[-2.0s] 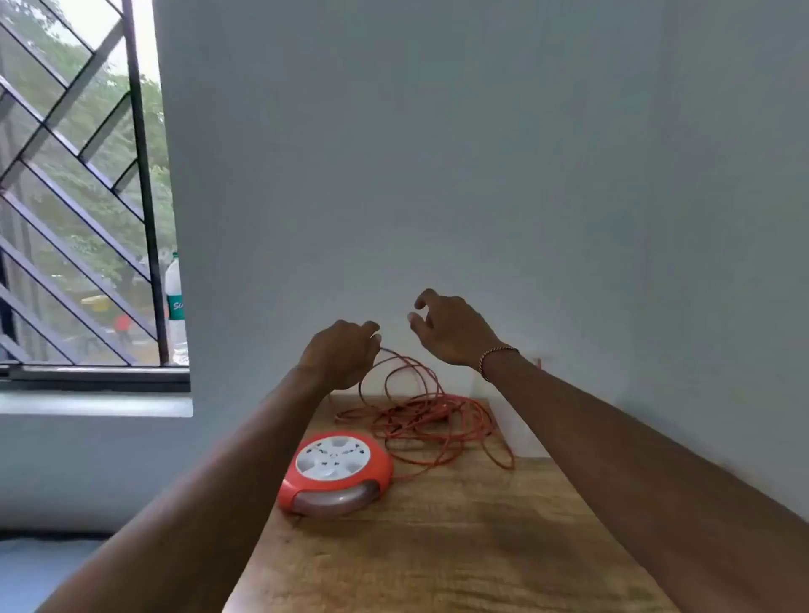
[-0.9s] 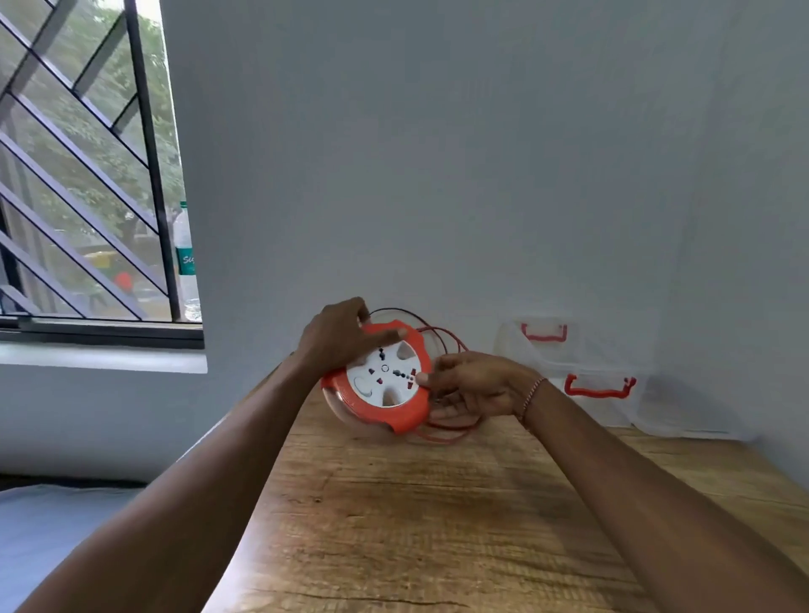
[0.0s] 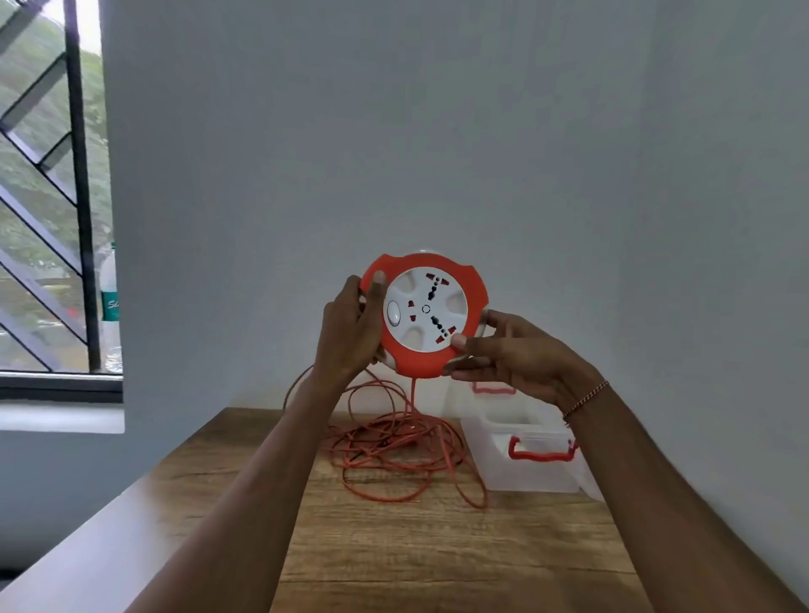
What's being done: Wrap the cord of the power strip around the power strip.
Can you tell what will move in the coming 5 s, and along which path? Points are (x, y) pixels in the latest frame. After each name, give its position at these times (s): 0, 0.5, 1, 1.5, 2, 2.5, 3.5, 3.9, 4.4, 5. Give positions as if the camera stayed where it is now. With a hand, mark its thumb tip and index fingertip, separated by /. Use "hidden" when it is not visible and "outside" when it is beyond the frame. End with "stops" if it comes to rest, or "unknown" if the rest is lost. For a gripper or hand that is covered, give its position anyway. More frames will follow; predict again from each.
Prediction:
right hand: (454, 342)/(451, 324) (469, 329)/(431, 323) (443, 344)/(412, 309) (440, 325)/(429, 302) (436, 355)/(409, 310) (422, 311)/(438, 281) (410, 327)/(434, 284) (433, 319)/(431, 301) (433, 355)/(415, 313) (422, 312)/(435, 283)

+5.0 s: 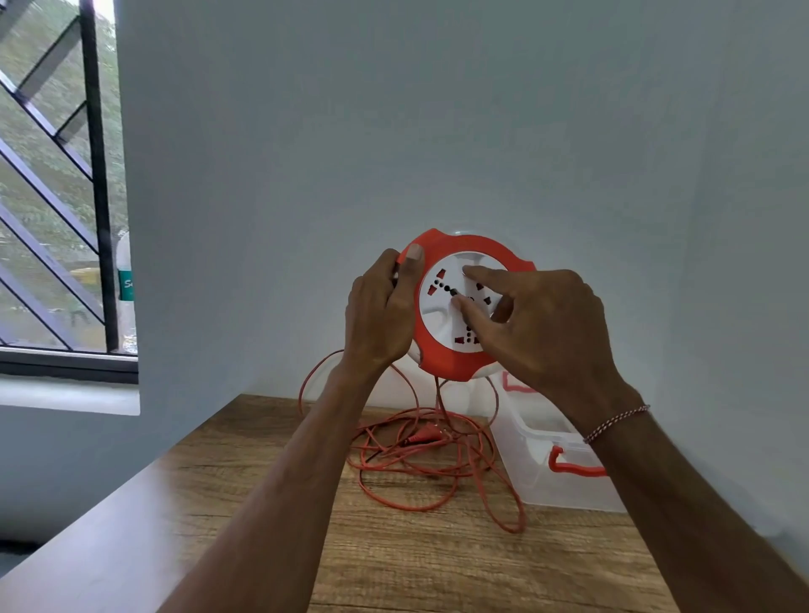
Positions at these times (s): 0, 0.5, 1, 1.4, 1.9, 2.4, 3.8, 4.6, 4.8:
right hand: (458, 297)/(473, 264) (475, 342)/(442, 302) (459, 293)/(478, 256) (480, 333)/(446, 303) (449, 318)/(462, 261) (463, 346)/(447, 317) (475, 350)/(452, 299) (477, 354)/(448, 308) (468, 354)/(443, 302)

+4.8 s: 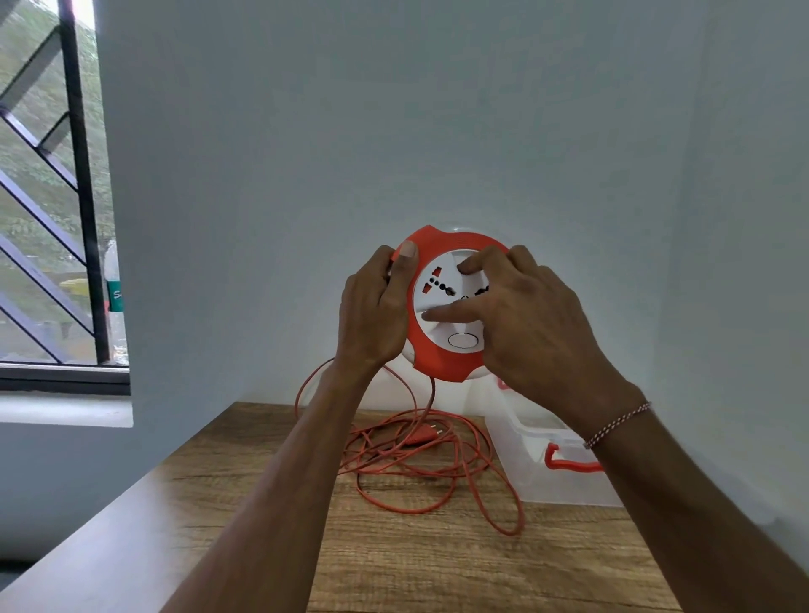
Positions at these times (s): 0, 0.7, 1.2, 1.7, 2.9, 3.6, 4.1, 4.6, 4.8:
right hand: (460, 355)/(434, 304) (474, 305)/(458, 287) (464, 353)/(433, 293) (446, 303)/(458, 263) (470, 334)/(448, 308) (442, 317)/(458, 255) (463, 349)/(449, 319) (462, 353)/(440, 293) (437, 314)/(459, 255)

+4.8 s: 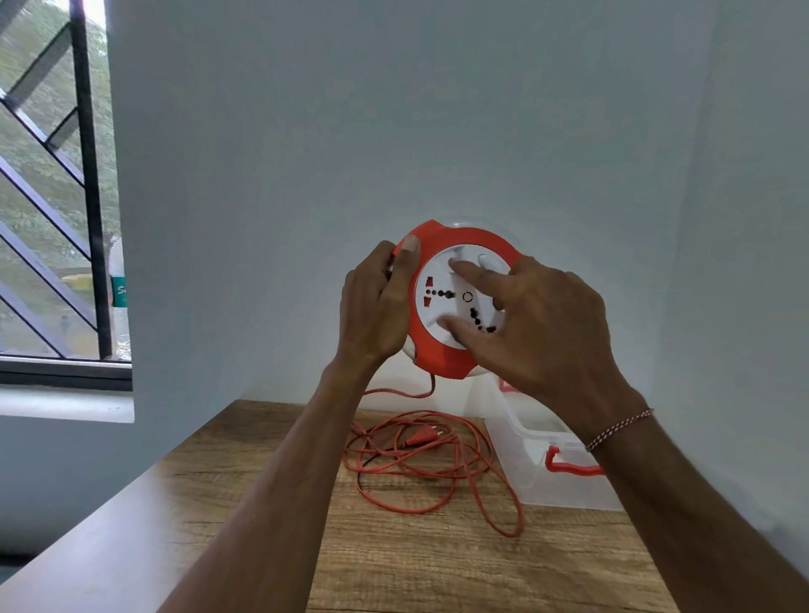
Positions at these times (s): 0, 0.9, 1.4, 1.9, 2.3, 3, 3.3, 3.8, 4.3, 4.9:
right hand: (442, 315)/(464, 258) (468, 363)/(443, 304) (445, 304)/(469, 257) (468, 344)/(435, 302) (463, 337)/(447, 284) (471, 355)/(449, 313) (471, 360)/(443, 301) (458, 302)/(474, 266) (475, 357)/(441, 303) (440, 318)/(464, 264)

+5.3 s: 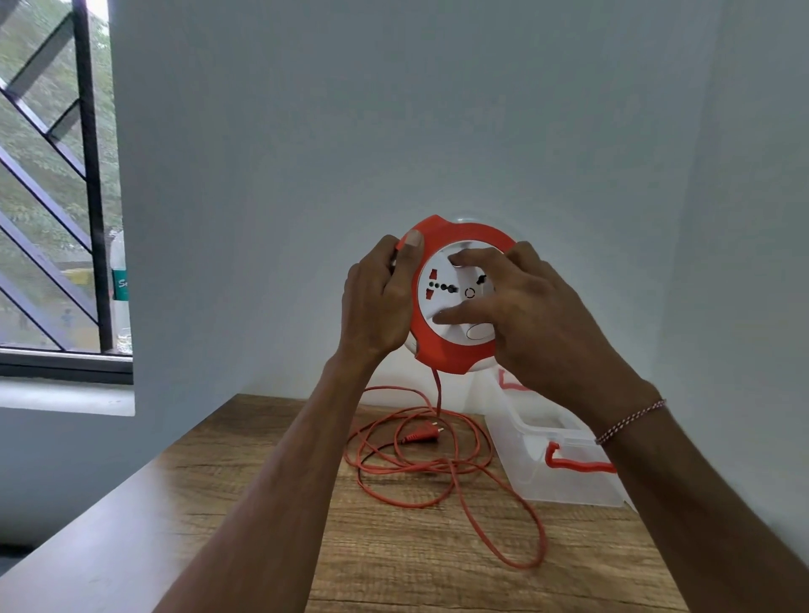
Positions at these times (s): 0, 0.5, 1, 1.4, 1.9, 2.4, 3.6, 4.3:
right hand: (474, 353)/(446, 313) (444, 317)/(466, 257) (475, 345)/(453, 312) (468, 336)/(450, 284) (470, 294)/(482, 262) (470, 354)/(449, 299) (470, 349)/(451, 293) (482, 342)/(457, 303)

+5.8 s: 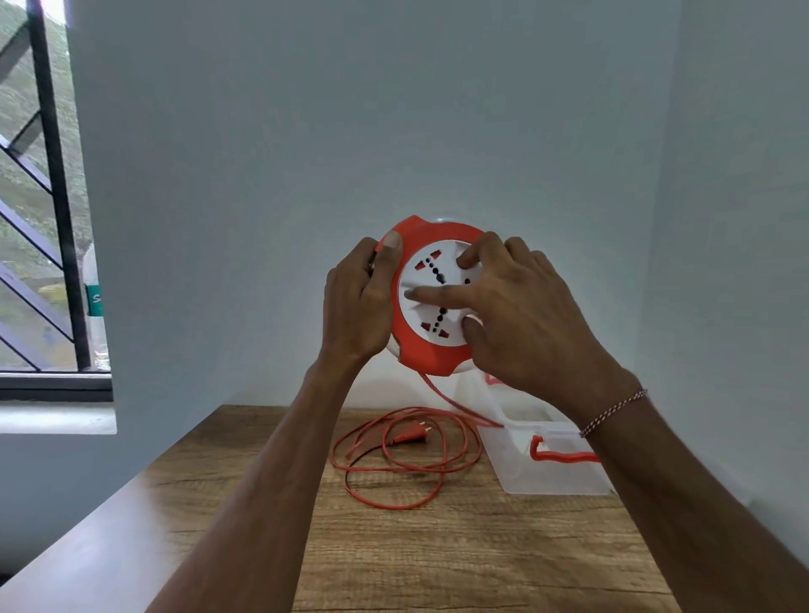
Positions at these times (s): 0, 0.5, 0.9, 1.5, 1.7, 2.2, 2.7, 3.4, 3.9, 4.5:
right hand: (456, 339)/(423, 283) (438, 303)/(449, 258) (459, 351)/(423, 301) (424, 308)/(440, 251) (445, 326)/(435, 295) (451, 345)/(418, 288) (417, 309)/(443, 249) (457, 357)/(427, 311) (427, 318)/(438, 257) (460, 346)/(427, 309)

